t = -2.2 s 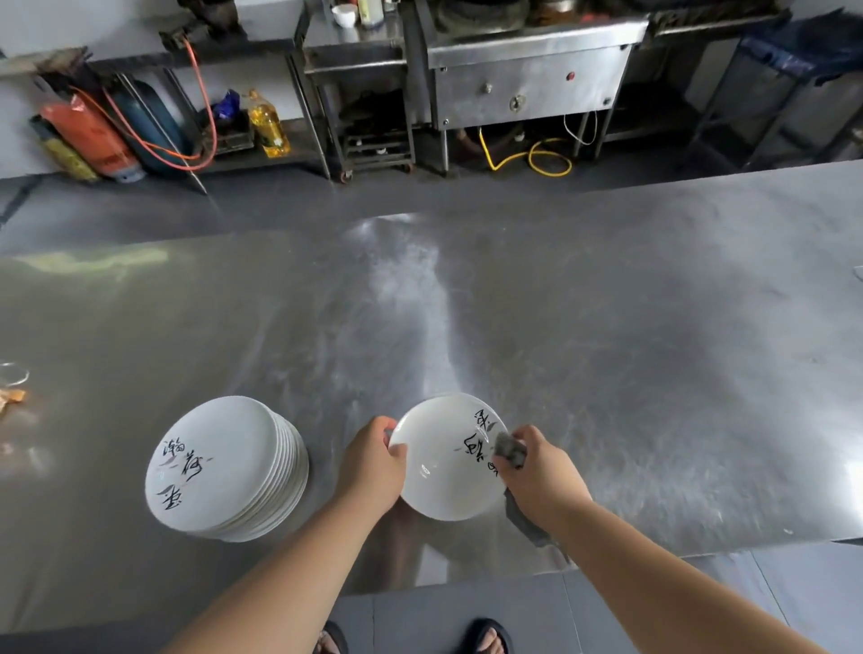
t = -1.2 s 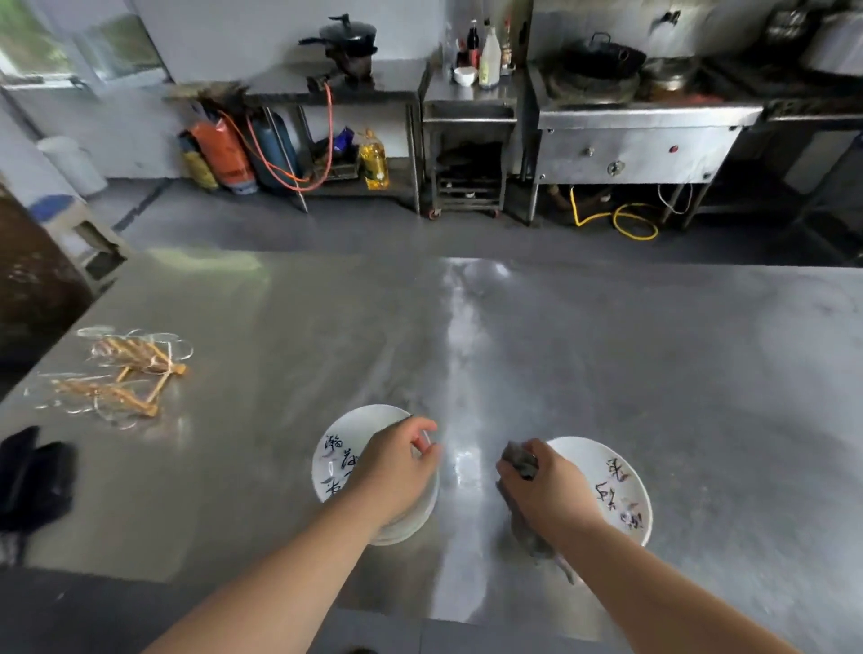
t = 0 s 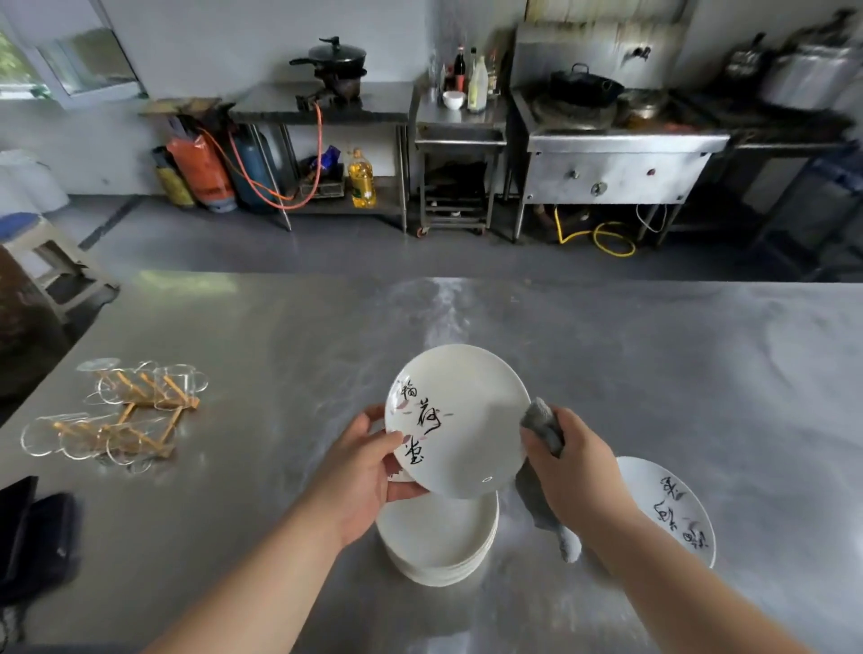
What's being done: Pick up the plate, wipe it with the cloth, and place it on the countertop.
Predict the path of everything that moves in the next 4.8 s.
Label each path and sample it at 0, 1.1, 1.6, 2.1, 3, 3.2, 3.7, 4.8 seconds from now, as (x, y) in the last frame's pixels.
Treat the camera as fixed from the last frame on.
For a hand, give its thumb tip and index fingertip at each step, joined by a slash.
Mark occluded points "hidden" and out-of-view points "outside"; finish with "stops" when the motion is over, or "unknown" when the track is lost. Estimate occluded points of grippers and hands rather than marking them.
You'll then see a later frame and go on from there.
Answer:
white plate with black calligraphy: (458, 421) (617, 384) (620, 385) (592, 371) (601, 365) (600, 366) (647, 425) (630, 509)
grey cloth: (542, 469) (695, 370) (677, 372) (643, 426) (650, 467) (662, 427) (685, 365) (667, 443)
left hand: (406, 439)/(405, 413) (561, 434)/(573, 357) (561, 440)/(574, 365) (541, 422)/(545, 354) (566, 417)/(552, 348) (562, 420)/(548, 353) (575, 449)/(596, 391) (545, 439)/(586, 409)
right hand: (529, 429)/(530, 420) (621, 437)/(605, 327) (601, 456)/(587, 333) (565, 531)/(564, 388) (599, 580)/(575, 420) (653, 527)/(615, 389) (638, 448)/(611, 328) (661, 402)/(707, 425)

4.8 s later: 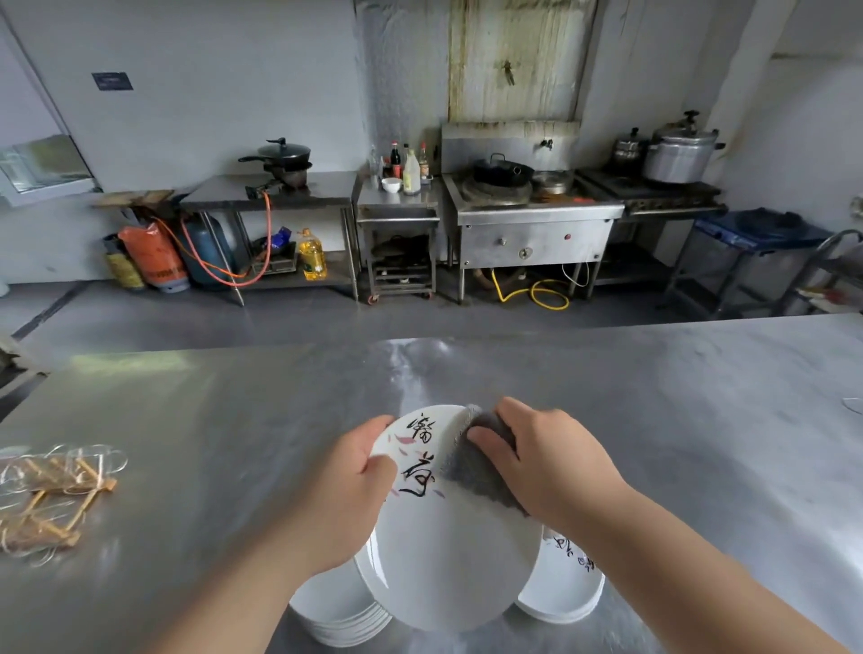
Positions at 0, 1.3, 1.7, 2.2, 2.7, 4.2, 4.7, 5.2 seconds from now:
white plate with black calligraphy: (449, 516) (456, 523) (434, 444) (424, 441) (432, 419) (444, 453) (429, 447) (429, 440)
grey cloth: (483, 458) (478, 452) (491, 457) (477, 450) (477, 459) (509, 451) (487, 425) (461, 451)
left hand: (377, 463)/(419, 437) (407, 430)/(409, 462) (370, 407)/(373, 444) (350, 402)/(369, 434) (359, 403)/(386, 415) (358, 416)/(413, 488) (384, 417)/(418, 410) (390, 414)/(426, 410)
right hand: (473, 425)/(514, 440) (476, 429)/(507, 450) (503, 424)/(516, 454) (491, 420)/(506, 451) (494, 425)/(500, 451) (514, 422)/(529, 442) (492, 421)/(470, 407) (420, 540)/(433, 429)

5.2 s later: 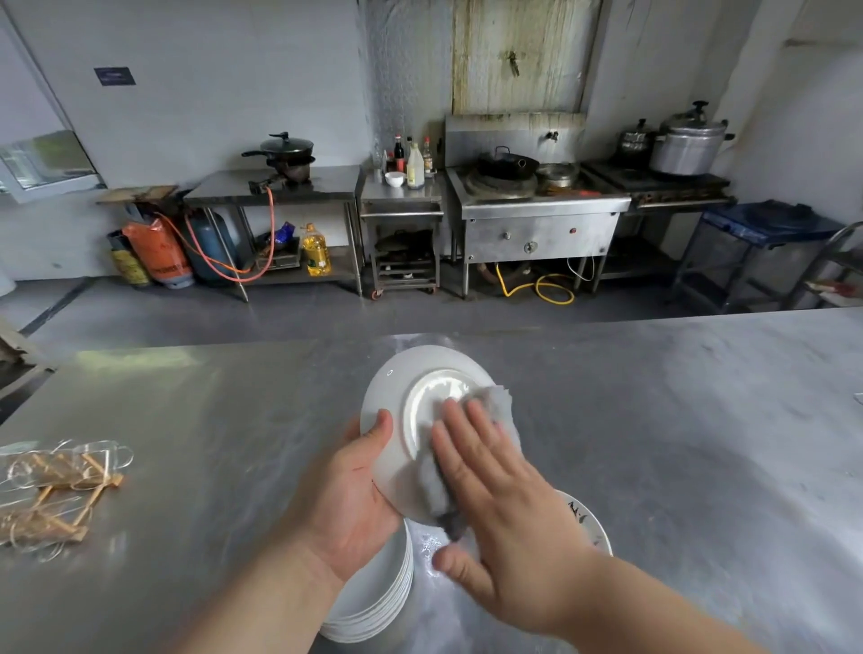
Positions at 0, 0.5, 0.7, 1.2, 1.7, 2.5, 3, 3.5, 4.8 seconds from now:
white plate with black calligraphy: (436, 437) (441, 444) (454, 456) (453, 455) (456, 412) (462, 410) (473, 425) (454, 378) (539, 469)
grey cloth: (468, 448) (471, 452) (462, 423) (485, 438) (497, 415) (498, 385) (516, 384) (508, 390) (634, 514)
left hand: (396, 410)/(432, 406) (399, 418)/(445, 408) (416, 426)/(448, 408) (421, 433)/(441, 408) (422, 398)/(455, 380) (420, 386)/(453, 379) (423, 383)/(463, 379) (419, 374)/(453, 366) (494, 431)/(519, 434)
right hand: (427, 539)/(440, 425) (419, 548)/(429, 427) (450, 428)/(458, 345) (485, 385)/(474, 345) (501, 379)/(508, 336) (493, 350)/(496, 297) (505, 360)/(493, 322) (501, 377)/(538, 323) (597, 432)/(619, 474)

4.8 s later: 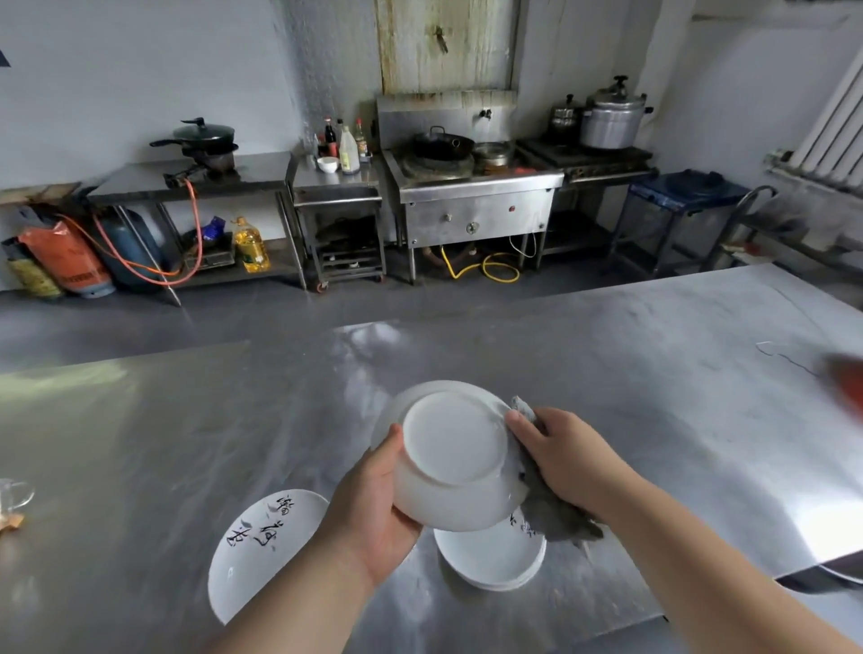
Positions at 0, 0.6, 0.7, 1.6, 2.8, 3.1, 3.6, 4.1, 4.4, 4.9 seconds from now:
white plate with black calligraphy: (450, 454) (523, 492) (516, 509) (490, 518) (487, 527) stops
white plate with black calligraphy: (274, 560) (274, 560) (274, 560) (274, 560) (276, 560) (267, 517) (250, 432) (304, 398) (322, 407) (321, 412)
grey cloth: (546, 485) (599, 523) (594, 525) (558, 532) (348, 553) (353, 548) (335, 387) (345, 366) (323, 396) (375, 374)
left hand: (403, 422)/(435, 421) (445, 455)/(457, 506) (452, 488)/(449, 494) (432, 502)/(425, 498) (221, 582)/(195, 605) (206, 536)/(188, 549) (187, 477)/(209, 427) (252, 446)/(270, 379) (265, 455)/(284, 387) (264, 459)/(292, 390)
right hand: (509, 410)/(533, 448) (579, 453)/(565, 484) (563, 490)/(563, 486) (536, 505)/(555, 510) (333, 536)/(343, 541) (334, 511)/(350, 517) (338, 391)/(328, 359) (274, 440)/(300, 341) (269, 494)/(280, 381) (299, 453)/(326, 335)

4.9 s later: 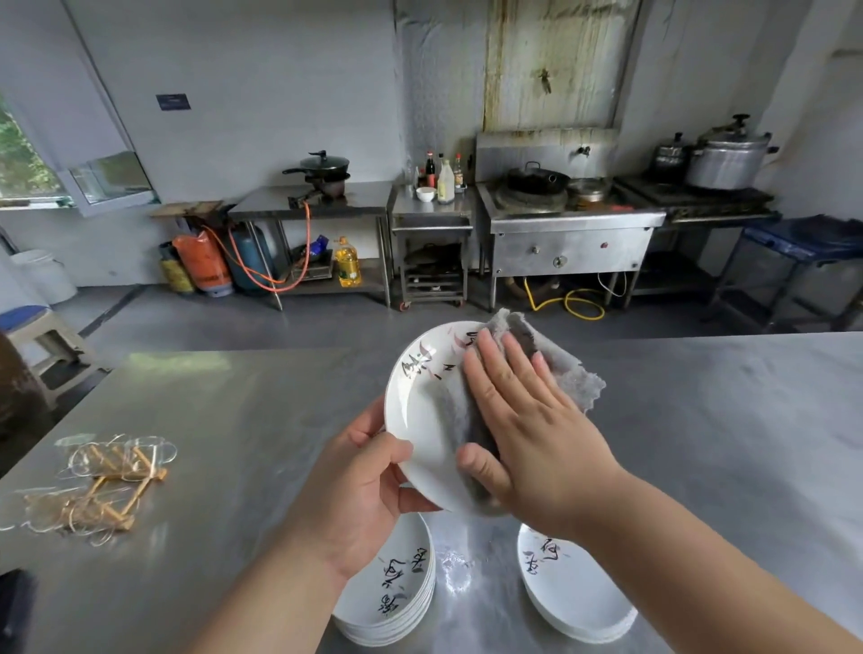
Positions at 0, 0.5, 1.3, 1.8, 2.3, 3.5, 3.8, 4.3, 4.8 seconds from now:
white plate with black calligraphy: (465, 418) (461, 405) (449, 383) (516, 430) (521, 441) (500, 416) (486, 386) (505, 482) (510, 482)
grey cloth: (519, 391) (514, 398) (507, 420) (511, 409) (525, 410) (538, 418) (528, 424) (537, 430) (545, 439)
left hand: (414, 452)/(438, 395) (415, 440)/(435, 387) (413, 424)/(421, 374) (459, 454)/(485, 404) (467, 460)/(494, 411) (459, 462)/(477, 407) (448, 448)/(458, 384) (469, 418)/(485, 433) (451, 425)/(469, 432)
right hand: (454, 450)/(471, 351) (468, 450)/(494, 355) (470, 482)/(494, 384) (461, 459)/(465, 370) (469, 456)/(484, 365) (510, 439)/(535, 366) (548, 420)/(556, 364) (523, 403)/(545, 404) (550, 405)/(575, 431)

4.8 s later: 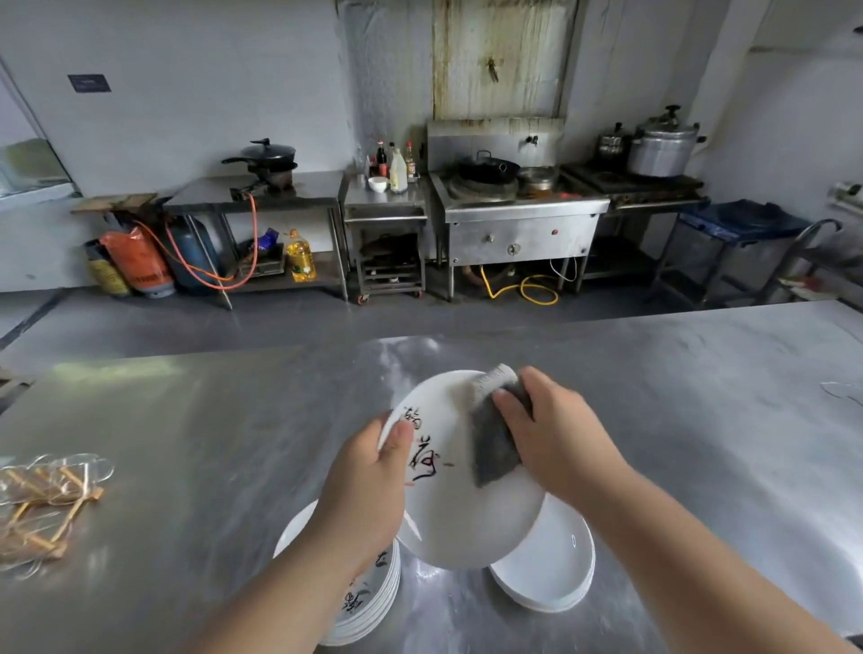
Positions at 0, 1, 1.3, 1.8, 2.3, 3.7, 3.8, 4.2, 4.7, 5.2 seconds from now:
white plate with black calligraphy: (462, 469) (439, 437) (428, 412) (424, 419) (426, 391) (450, 449) (445, 450) (442, 448) (443, 427) (426, 422)
grey cloth: (496, 423) (485, 415) (467, 457) (468, 433) (453, 449) (501, 438) (498, 435) (508, 433) (471, 414) (449, 444)
left hand: (401, 418)/(421, 423) (391, 431)/(414, 436) (381, 416)/(405, 413) (360, 398)/(376, 404) (363, 399)/(399, 402) (370, 413)/(406, 476) (359, 420)/(435, 504) (398, 419)/(415, 414) (404, 399)/(433, 397) (383, 400)/(423, 389)
right hand: (500, 390)/(525, 414) (492, 382)/(511, 407) (485, 426)/(492, 452) (491, 407)/(495, 427) (472, 420)/(480, 440) (515, 399)/(505, 423) (519, 391)/(498, 412) (510, 388)/(490, 418) (415, 496)/(440, 405) (413, 532)/(436, 417)

